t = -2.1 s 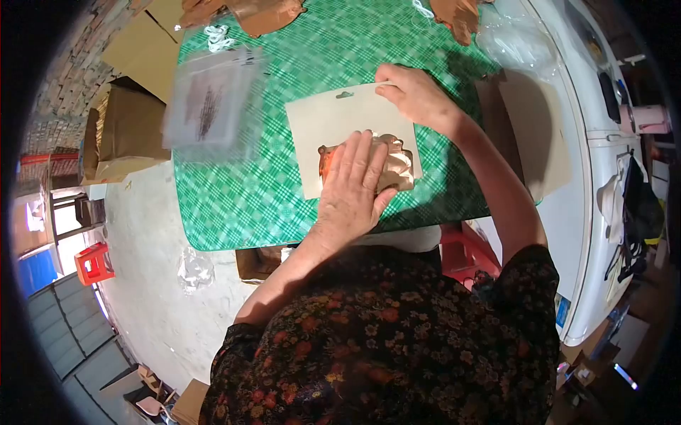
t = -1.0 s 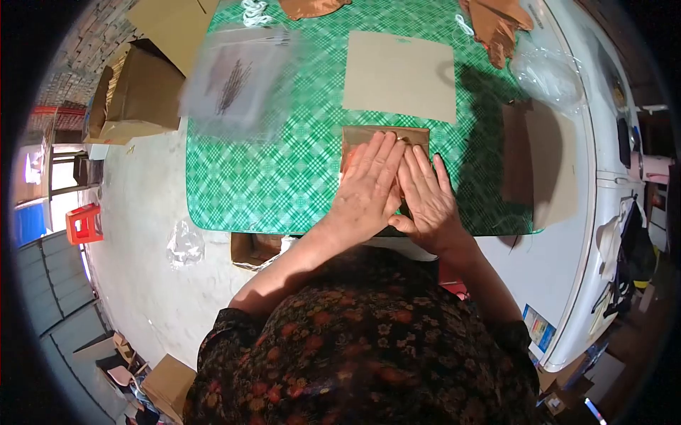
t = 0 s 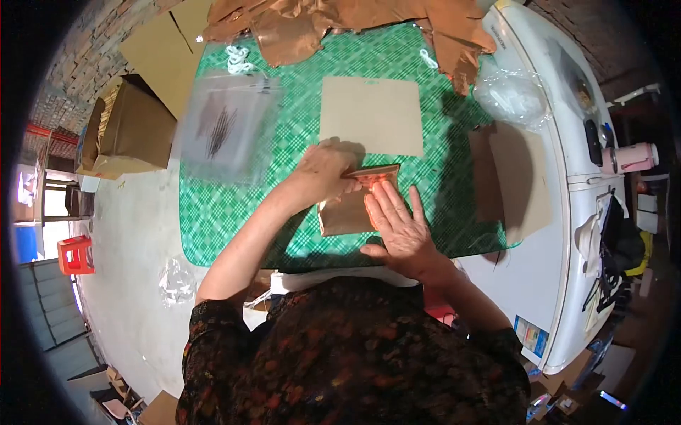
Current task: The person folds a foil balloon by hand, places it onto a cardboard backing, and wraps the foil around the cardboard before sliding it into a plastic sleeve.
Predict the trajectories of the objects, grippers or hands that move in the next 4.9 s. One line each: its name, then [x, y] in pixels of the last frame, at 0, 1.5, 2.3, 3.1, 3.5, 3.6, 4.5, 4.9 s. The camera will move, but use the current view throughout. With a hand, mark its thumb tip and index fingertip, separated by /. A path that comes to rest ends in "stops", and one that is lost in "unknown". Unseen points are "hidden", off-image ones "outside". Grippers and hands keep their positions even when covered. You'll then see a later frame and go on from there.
copper foil balloon: [359, 199] [272, 206] [374, 177] [369, 177] stops
beige cardboard backing card: [371, 116] [370, 120] [369, 174] stops
left hand: [353, 186]/[352, 168] [238, 210]/[232, 208] [358, 205]/[360, 201] [360, 208]/[361, 197] [367, 186]/[367, 147] [371, 185]/[372, 149] [368, 190]/[367, 148] [314, 174]/[321, 151]
right hand: [362, 249]/[372, 198] [392, 107]/[386, 87] [414, 185]/[411, 162] [392, 210]/[387, 193] [392, 212]/[386, 193] [392, 212]/[386, 193] [362, 196]/[372, 151] [360, 198]/[366, 155]

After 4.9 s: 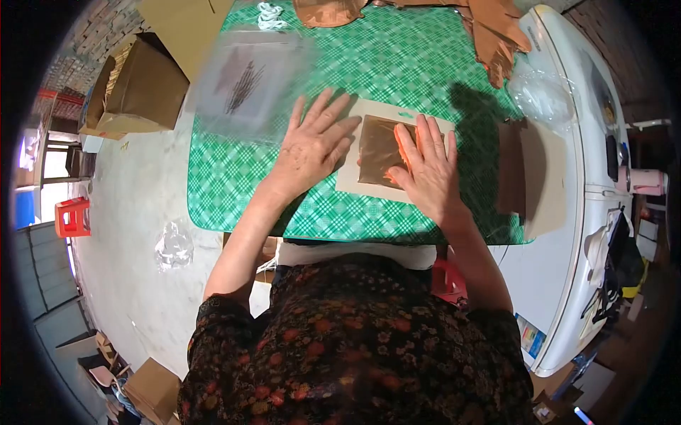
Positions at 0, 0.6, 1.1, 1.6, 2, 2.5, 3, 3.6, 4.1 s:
left hand: [345, 139]/[356, 116] [353, 154]/[361, 127] unknown
right hand: [388, 172]/[401, 128] [389, 169]/[402, 126] [386, 168]/[391, 127] [376, 171]/[379, 132] unknown

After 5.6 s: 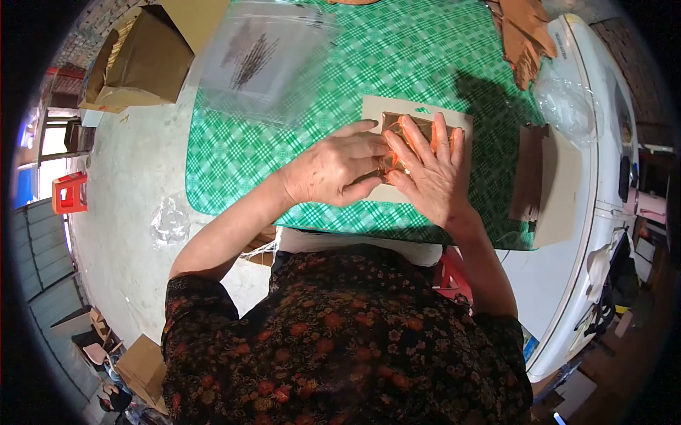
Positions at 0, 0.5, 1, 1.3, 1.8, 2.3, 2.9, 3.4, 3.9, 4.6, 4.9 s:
left hand: [374, 180]/[385, 164] [387, 147]/[395, 128] [387, 147]/[392, 109] [427, 142]/[431, 98] [443, 149]/[433, 100] [446, 170]/[451, 127] [449, 179]/[455, 137] [450, 177]/[454, 137] [451, 179]/[452, 136] [447, 168]/[455, 133] unknown
right hand: [392, 173]/[392, 135] [391, 175]/[396, 138] [390, 177]/[394, 137] [391, 173]/[400, 130] [417, 160]/[425, 122] [474, 186]/[470, 158] [467, 183]/[464, 159] [464, 186]/[459, 169] [479, 174]/[477, 155] [473, 150]/[482, 135] [467, 138]/[463, 134]

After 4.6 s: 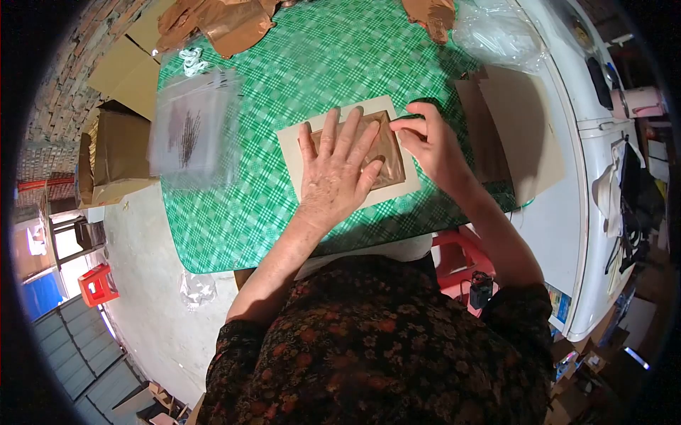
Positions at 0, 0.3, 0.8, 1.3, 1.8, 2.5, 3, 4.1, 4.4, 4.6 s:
right hand: [401, 131]/[407, 112] [390, 123]/[389, 119] [399, 134]/[392, 131] [386, 122]/[388, 139] [378, 117]/[391, 122] [379, 115]/[391, 114] [392, 116]/[392, 112] [409, 165]/[399, 150] [405, 173]/[401, 158] [404, 182]/[401, 163]

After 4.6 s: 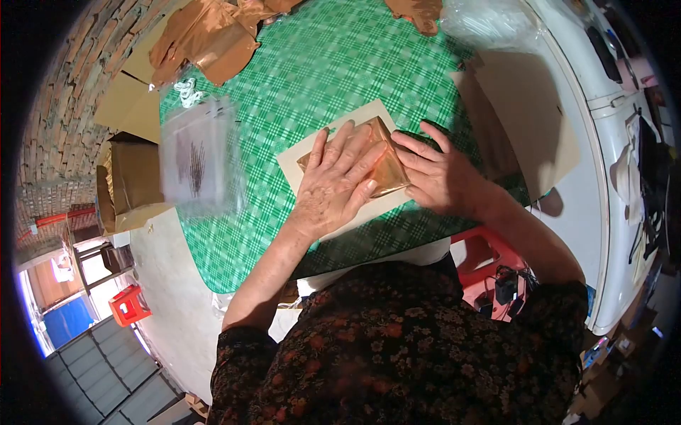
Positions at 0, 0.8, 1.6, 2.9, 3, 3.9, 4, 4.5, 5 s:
copper foil balloon: [353, 167] [354, 166] [349, 166] [361, 223] [360, 225] [361, 227] [361, 227] [361, 235] [358, 243]
beige cardboard backing card: [351, 169] [351, 169] [346, 169] [357, 224] [356, 226] [358, 228] [358, 228] [359, 236] [356, 244]
left hand: [375, 180]/[381, 144] [380, 183]/[383, 145] [382, 189]/[382, 144] [385, 237]/[383, 197] [383, 239]/[383, 199] [381, 236]/[383, 200] [381, 236]/[383, 200] [378, 247]/[381, 211] [380, 259]/[364, 210]
right hand: [410, 189]/[404, 171] [414, 239]/[402, 217] [392, 160]/[386, 116] [389, 211]/[383, 171] [408, 219]/[401, 187] [418, 271]/[419, 261] [415, 274]/[417, 267] [380, 271]/[377, 244] [378, 263]/[372, 247]

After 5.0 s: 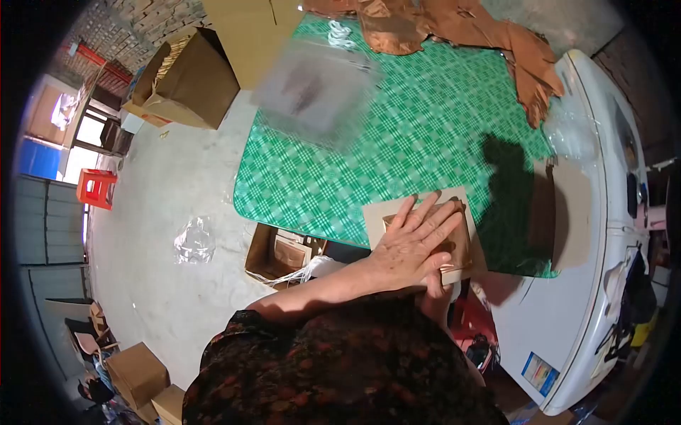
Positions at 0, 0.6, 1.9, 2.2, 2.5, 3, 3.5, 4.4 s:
copper foil balloon: [428, 240] [434, 239] [491, 246] [454, 252] [457, 253] [459, 254] [459, 255] [461, 266]
beige cardboard backing card: [424, 240] [431, 240] [488, 247] [449, 254] [454, 254] [455, 256] [454, 257] [456, 268]
clear plastic sleeve: [317, 93] [312, 90] [394, 236] [388, 240] [388, 240] [386, 240] [378, 236] [373, 236]
left hand: [449, 257]/[456, 213] [342, 124]/[331, 119] [436, 196]/[432, 190] [437, 205]/[433, 198] [433, 206]/[431, 200] [433, 210]/[431, 204] [424, 207]/[427, 200] [417, 223]/[413, 214]
right hand: [429, 266]/[428, 252] [435, 265]/[433, 254] [486, 267]/[488, 257] [449, 277]/[453, 262] [447, 290]/[459, 266] [468, 273]/[460, 261] [469, 273]/[465, 259] [473, 283]/[470, 267]

